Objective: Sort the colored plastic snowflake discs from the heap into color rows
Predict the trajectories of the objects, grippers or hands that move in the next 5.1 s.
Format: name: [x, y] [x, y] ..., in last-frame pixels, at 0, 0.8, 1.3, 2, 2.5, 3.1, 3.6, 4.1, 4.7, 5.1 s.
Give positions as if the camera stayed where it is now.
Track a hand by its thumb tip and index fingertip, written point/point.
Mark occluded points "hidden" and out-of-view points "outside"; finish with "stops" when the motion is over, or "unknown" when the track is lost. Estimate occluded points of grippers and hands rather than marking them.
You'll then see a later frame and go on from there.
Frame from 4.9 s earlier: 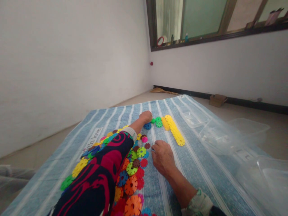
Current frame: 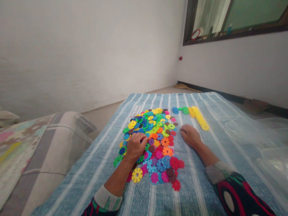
left hand: [146, 138]/[147, 141] [147, 137]/[148, 140] [149, 137]/[149, 140] [149, 139]/[151, 139] [140, 134]/[141, 134] [137, 135]/[138, 135] [133, 134]/[134, 135] [130, 135]/[131, 136] stops
right hand: [182, 132]/[180, 133] [182, 132]/[180, 133] [182, 131]/[180, 132] [176, 135]/[173, 129] [173, 138]/[168, 132] [170, 144]/[166, 138] [170, 143]/[167, 140] [152, 167]/[150, 163] [160, 193]/[156, 159] [155, 183]/[153, 156]

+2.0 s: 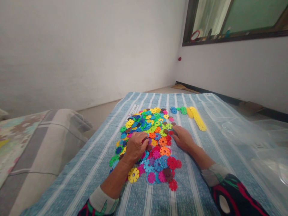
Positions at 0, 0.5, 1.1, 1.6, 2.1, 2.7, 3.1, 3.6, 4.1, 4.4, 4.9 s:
left hand: [147, 139]/[148, 139] [137, 134]/[138, 133] [134, 134]/[135, 135] [130, 133]/[131, 135] [127, 134]/[128, 135] [126, 133]/[127, 134] [127, 133]/[128, 135] [129, 135]/[131, 137] [133, 135]/[134, 137] stops
right hand: [173, 135]/[170, 129] [171, 138]/[166, 132] [167, 144]/[164, 138] [168, 143]/[165, 140] [149, 167]/[147, 163] [157, 193]/[153, 159] [152, 184]/[150, 156] [151, 175]/[151, 152] [152, 172]/[151, 151] stops

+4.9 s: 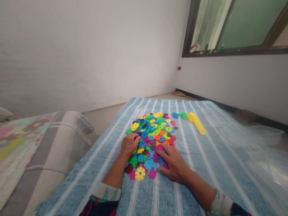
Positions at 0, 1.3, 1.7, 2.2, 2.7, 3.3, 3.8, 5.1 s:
left hand: [139, 137]/[140, 140] [147, 134]/[149, 132] [151, 138]/[154, 137] [138, 134]/[138, 134] [138, 132]/[138, 135] [137, 132]/[138, 135] [135, 131]/[137, 133] [153, 136]/[148, 130]
right hand: [158, 171]/[157, 153] [159, 173]/[155, 157] [159, 173]/[156, 158] [159, 172]/[155, 158] [159, 171]/[155, 158] [160, 171]/[156, 157] [160, 170]/[156, 158] [171, 148]/[169, 149]

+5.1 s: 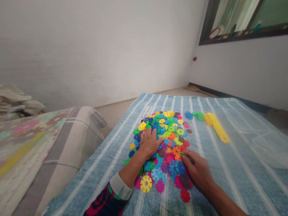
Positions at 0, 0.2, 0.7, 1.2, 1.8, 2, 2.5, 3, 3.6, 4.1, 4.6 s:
small green snowflake disc: [182, 154] [182, 154] [182, 154] [182, 153] [182, 151] [180, 151] [180, 149] [197, 116] [195, 113] stops
small green snowflake disc: hidden hidden hidden hidden [163, 133] [175, 147] [180, 148] hidden hidden hidden hidden
left hand: [163, 138]/[157, 131] [170, 145]/[166, 137] [159, 135]/[159, 132] [156, 136]/[157, 137] [163, 134]/[166, 133] [174, 141]/[177, 141] [179, 145]/[179, 141] [173, 145]/[175, 141] [171, 145]/[174, 143] stops
right hand: [183, 156]/[181, 156] [183, 157]/[180, 156] [184, 157]/[180, 156] [184, 156]/[180, 156] [185, 154]/[180, 152] [183, 153]/[177, 150] [181, 152]/[176, 149] [198, 118]/[196, 117] [195, 112]/[193, 112] [194, 112]/[193, 112] [200, 109]/[198, 109]

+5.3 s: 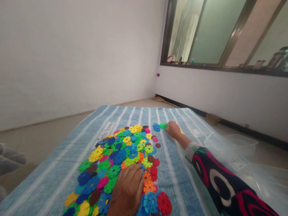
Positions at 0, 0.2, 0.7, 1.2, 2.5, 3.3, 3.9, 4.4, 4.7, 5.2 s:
left hand: [141, 179]/[144, 173] [140, 179]/[144, 173] [140, 178]/[145, 174] [141, 179]/[145, 172] [137, 175]/[138, 169] [127, 170]/[129, 170] [118, 167]/[120, 165] [124, 186]/[128, 176] [125, 185]/[126, 182] [127, 176]/[127, 180]
right hand: [166, 129]/[167, 129] [164, 128]/[166, 128] [163, 128]/[164, 128] [166, 128]/[166, 127] [158, 158]/[157, 162] [158, 160]/[157, 164] [158, 161]/[157, 165] [159, 162]/[159, 166] [160, 163]/[159, 165] [152, 174]/[149, 171]

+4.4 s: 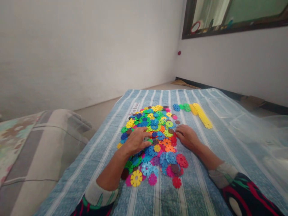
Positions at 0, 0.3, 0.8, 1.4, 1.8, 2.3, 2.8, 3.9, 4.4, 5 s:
small green snowflake disc: hidden [149, 138] [152, 135] [166, 139] [167, 139] [167, 137] [167, 137] [163, 140] [163, 141] [174, 124]
small green snowflake disc: hidden hidden hidden hidden hidden hidden [139, 134] [156, 138] [161, 141] [174, 124]
left hand: [149, 143]/[152, 138] [150, 143]/[150, 141] [151, 136]/[151, 139] [156, 134]/[151, 125] [159, 143]/[157, 137] [140, 130]/[144, 130] [138, 136]/[139, 138] [155, 138]/[155, 140] [159, 141]/[162, 142] [158, 136]/[161, 138]
right hand: [176, 132]/[176, 136] [177, 133]/[176, 135] [169, 138]/[167, 136] [167, 141]/[165, 141] [168, 141]/[166, 141] [169, 139]/[166, 139] [169, 139]/[167, 139] [165, 141]/[161, 141] [164, 141]/[160, 143] [175, 125]/[172, 126]

